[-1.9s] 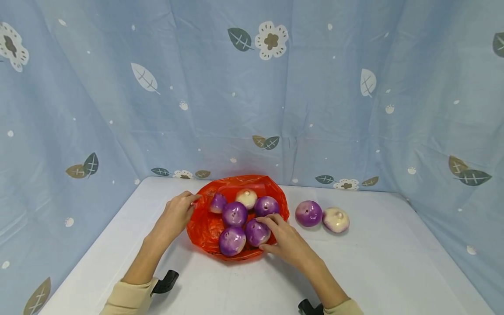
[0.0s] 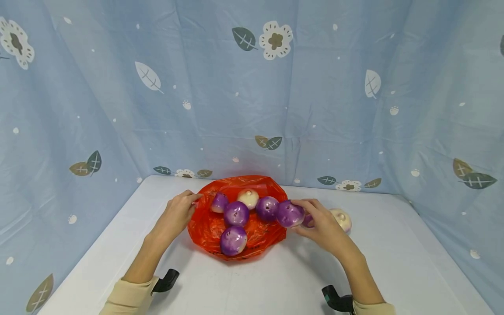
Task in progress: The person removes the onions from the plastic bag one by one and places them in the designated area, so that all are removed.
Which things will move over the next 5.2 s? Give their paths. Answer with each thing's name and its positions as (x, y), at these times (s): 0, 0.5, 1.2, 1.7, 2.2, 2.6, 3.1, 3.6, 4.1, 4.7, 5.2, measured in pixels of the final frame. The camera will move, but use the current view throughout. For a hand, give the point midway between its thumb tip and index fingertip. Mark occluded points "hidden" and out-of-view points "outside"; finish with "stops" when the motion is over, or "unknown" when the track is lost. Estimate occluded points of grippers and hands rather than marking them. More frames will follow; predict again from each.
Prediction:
purple onion: (290, 214) (308, 208) (324, 206) (336, 206) (345, 207) (352, 209) (358, 211) (362, 212) (367, 217) (366, 221) (366, 222)
right hand: (292, 219) (311, 213) (327, 211) (340, 210) (351, 212) (357, 213) (361, 214) (366, 217) (370, 221) (370, 225) (370, 226)

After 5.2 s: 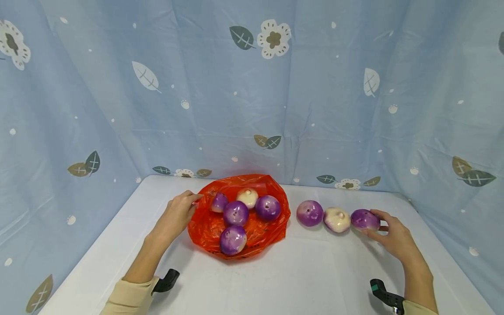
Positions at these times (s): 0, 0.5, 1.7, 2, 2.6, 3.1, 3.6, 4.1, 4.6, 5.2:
right hand: (369, 224) (368, 224) (369, 219) (364, 215) (348, 212) (327, 212) (314, 215) (299, 218) (282, 228) (269, 234)

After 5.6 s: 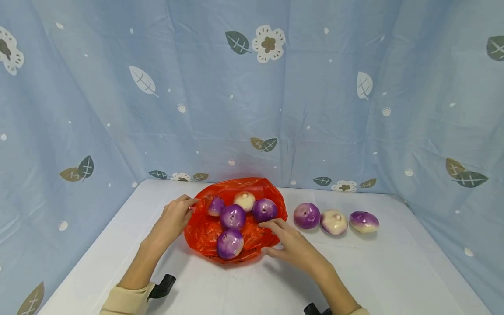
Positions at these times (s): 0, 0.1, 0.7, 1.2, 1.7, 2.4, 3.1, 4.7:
purple onion: (230, 244) (230, 244) (230, 244) (230, 244) (230, 244) (229, 246) (232, 246) (243, 236)
right hand: (259, 240) (257, 241) (246, 244) (232, 238) (226, 245) (225, 249) (228, 249) (241, 240)

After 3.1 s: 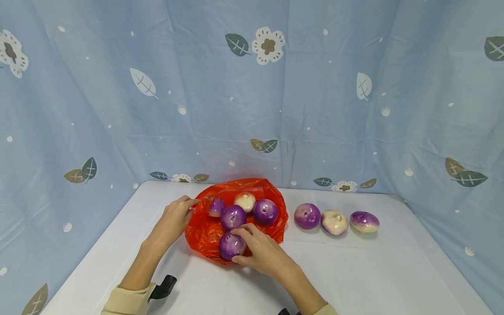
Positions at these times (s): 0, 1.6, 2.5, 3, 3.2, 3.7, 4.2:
purple onion: (232, 246) (244, 236) (255, 228) (260, 225) (264, 226) (275, 229) (284, 231)
right hand: (229, 250) (241, 240) (253, 231) (258, 229) (262, 229) (274, 232) (283, 235)

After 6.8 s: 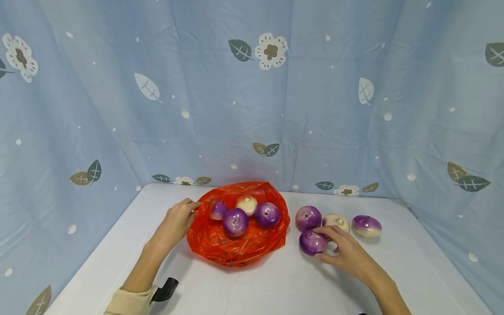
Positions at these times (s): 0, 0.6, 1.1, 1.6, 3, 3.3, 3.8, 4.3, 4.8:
right hand: (313, 246) (315, 246) (316, 246) (316, 245) (309, 233) (301, 227) (284, 221) (272, 218) (267, 217)

